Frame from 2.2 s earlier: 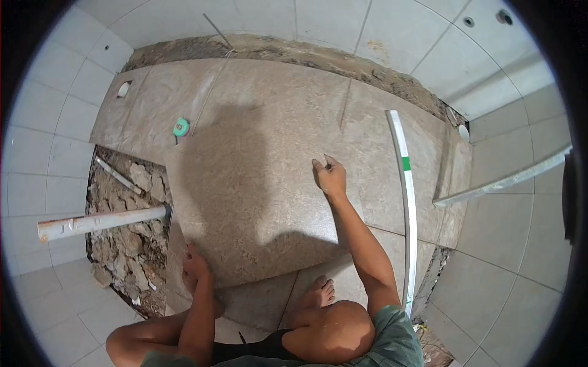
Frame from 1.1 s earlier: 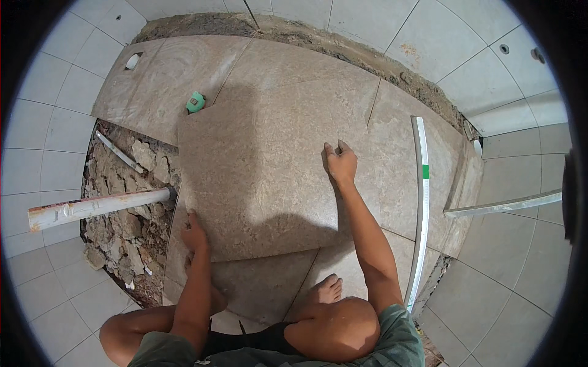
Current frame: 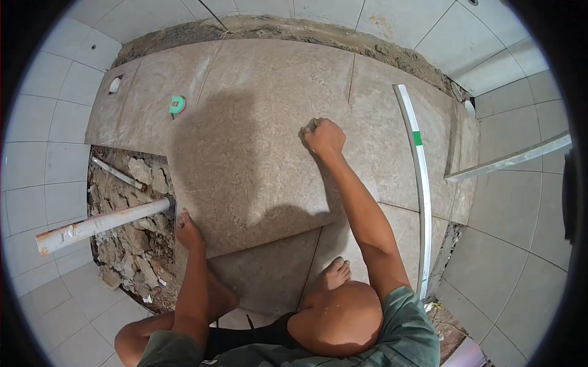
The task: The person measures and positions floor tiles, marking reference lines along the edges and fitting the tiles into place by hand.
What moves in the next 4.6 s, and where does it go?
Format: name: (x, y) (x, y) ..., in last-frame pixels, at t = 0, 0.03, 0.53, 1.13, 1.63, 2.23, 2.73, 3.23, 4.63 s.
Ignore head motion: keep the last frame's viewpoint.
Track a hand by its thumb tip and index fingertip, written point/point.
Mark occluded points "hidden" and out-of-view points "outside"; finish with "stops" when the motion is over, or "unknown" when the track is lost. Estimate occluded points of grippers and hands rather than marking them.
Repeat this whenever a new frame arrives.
large beige floor tile: (246, 165) (248, 166) (233, 170) (218, 178) (252, 171) (351, 138) (369, 127) (363, 124) (365, 141)
large beige floor tile: hidden hidden hidden hidden hidden hidden (286, 114) (289, 127) hidden
left hand: (183, 211)/(186, 220) (184, 211)/(187, 220) (175, 220)/(177, 231) (163, 231)/(167, 240) (188, 226)/(192, 234) (293, 203)/(286, 199) (316, 191)/(303, 189) (320, 187)/(307, 186) (313, 188)/(298, 184)
right hand: (304, 132)/(314, 131) (305, 133)/(314, 132) (292, 139)/(300, 137) (284, 155)/(290, 151) (311, 136)/(326, 131) (423, 108)/(436, 111) (432, 105)/(439, 109) (430, 101)/(437, 102) (440, 170)/(450, 161)

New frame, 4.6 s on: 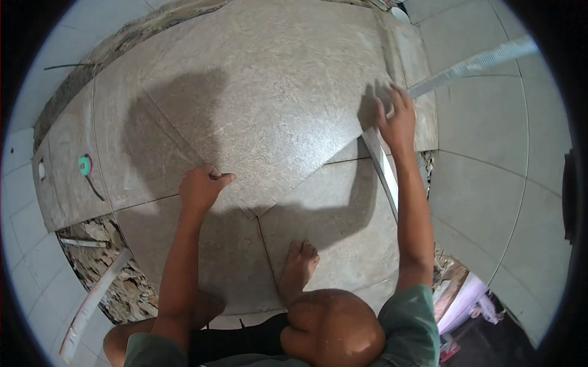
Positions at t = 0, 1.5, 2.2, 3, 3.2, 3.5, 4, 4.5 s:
large beige floor tile: (271, 101) (266, 51) (269, 45) (266, 70) (249, 81) (275, 90) (265, 96) (273, 83)
large beige floor tile: hidden hidden hidden hidden hidden hidden (175, 124) (209, 147)
aluminum straightedge with green label: (377, 156) (377, 156) (378, 141) (382, 141) (380, 138) (385, 135) stops
left hand: (232, 180)/(215, 182) (406, 57)/(378, 41) (396, 74)/(379, 44) (377, 93)/(365, 70) (370, 88)/(364, 63) (219, 62)/(205, 52) (162, 80)/(151, 72) (164, 82)/(152, 72)
right hand: (379, 100)/(389, 85) (407, 111)/(427, 94) (386, 175)/(408, 164) (394, 178)/(405, 172) (395, 176)/(405, 175) (309, 206)/(318, 202) (269, 207)/(274, 215) (287, 193)/(292, 206)

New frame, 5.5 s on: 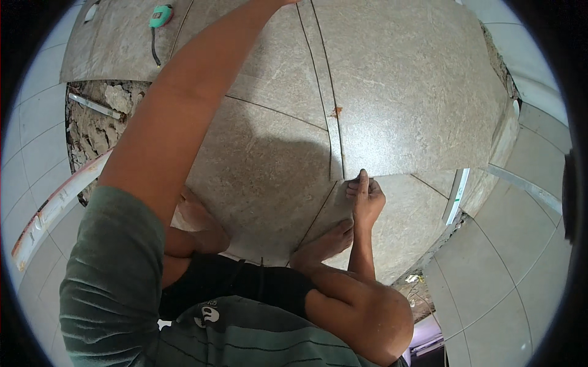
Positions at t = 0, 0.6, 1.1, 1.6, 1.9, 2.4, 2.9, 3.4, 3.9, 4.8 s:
large beige floor tile: (418, 83) (417, 81) (413, 86) (424, 85) (415, 73) (416, 70) (419, 80) (413, 79) (386, 89) (385, 68)
large beige floor tile: (327, 92) (328, 98) (326, 102) (330, 86) (321, 76) (322, 77) (329, 80) (322, 86) (311, 91) (303, 115)
right hand: (363, 171)/(355, 182) (355, 187)/(353, 183) (354, 184)/(349, 179) (356, 181)/(352, 182) (352, 180)/(348, 180) (353, 180)/(348, 181) (356, 182)/(351, 183) (353, 180)/(347, 181) (349, 180)/(346, 181) (389, 164)/(382, 162)

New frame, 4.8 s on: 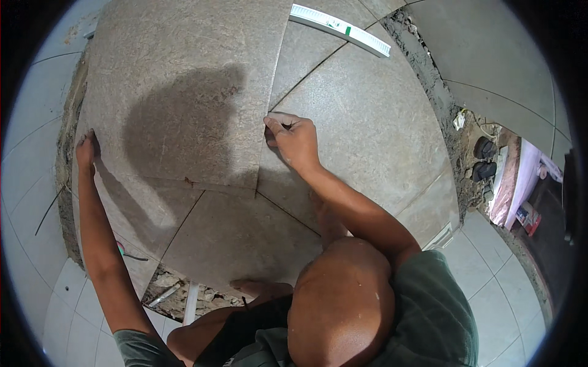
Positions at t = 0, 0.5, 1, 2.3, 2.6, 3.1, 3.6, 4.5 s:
large beige floor tile: (179, 87) (179, 90) (181, 89) (154, 64) (144, 69) (149, 60) (150, 60) (169, 71)
aluminum straightedge with green label: (317, 20) (317, 20) (317, 20) (297, 17) (308, 22) (357, 72) (407, 103) (428, 105)
left hand: (90, 130)/(86, 135) (92, 129)/(93, 134) (92, 127)/(95, 134) outside outside outside outside outside
right hand: (266, 122)/(266, 124) (270, 122)/(271, 122) (272, 121)/(273, 118) (291, 24)/(299, 12) (333, 42)/(343, 30) (435, 161)/(443, 152) (447, 188)/(455, 184) (345, 143)/(345, 139)

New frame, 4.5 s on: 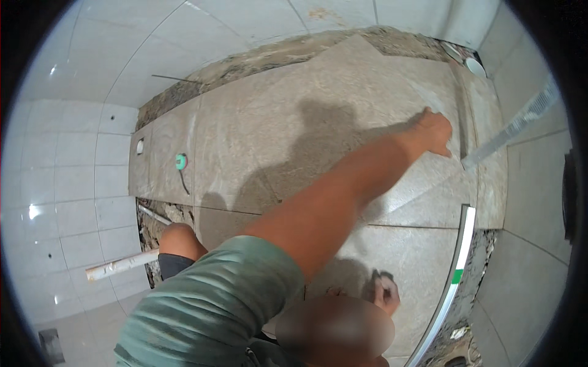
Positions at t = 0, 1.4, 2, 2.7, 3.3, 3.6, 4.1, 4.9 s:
large beige floor tile: (340, 128) (329, 149) (322, 150) (313, 158) stops
left hand: (444, 155)/(441, 136) (245, 113)/(241, 111) (248, 110)/(244, 108) (244, 113)/(244, 110) (246, 113)/(244, 109) (242, 111)/(241, 108) (243, 111)/(240, 105) (243, 108)/(236, 113)
right hand: (379, 282)/(382, 279) (317, 253)/(325, 257) (314, 249)/(321, 251) (316, 252)/(321, 252) (320, 250)/(326, 251) (319, 249)/(323, 250) stops

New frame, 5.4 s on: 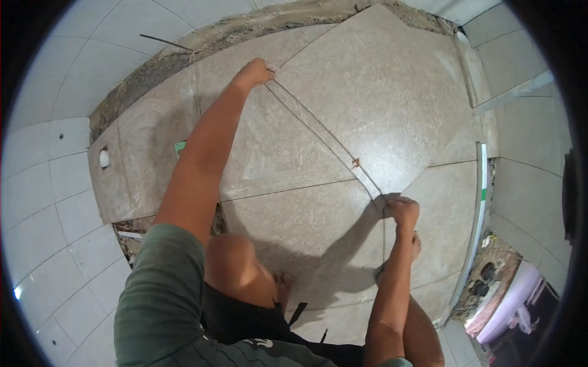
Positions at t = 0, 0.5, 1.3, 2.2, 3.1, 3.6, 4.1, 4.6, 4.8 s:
large beige floor tile: (381, 96) (382, 98) (384, 95) (397, 83) (387, 76) (390, 87) (392, 93) (398, 96) (390, 91)
large beige floor tile: (331, 142) (335, 143) (309, 127) (303, 114) (344, 147) (344, 147) (357, 152) (371, 179) (367, 176)
left hand: (270, 74)/(271, 68) (278, 70)/(278, 66) (284, 76)/(275, 76) (302, 65)/(296, 64) (327, 102)/(297, 69) (328, 113)/(292, 68) (319, 109)/(286, 66) (307, 96)/(275, 60) (300, 82)/(269, 56)
right hand: (389, 198)/(392, 201) (406, 187)/(416, 197) (393, 173)/(401, 162) (339, 130)/(330, 105) (332, 132)/(326, 105) (408, 184)/(417, 184) (396, 186)/(400, 186) (401, 177)/(406, 175) (402, 175)/(405, 173)

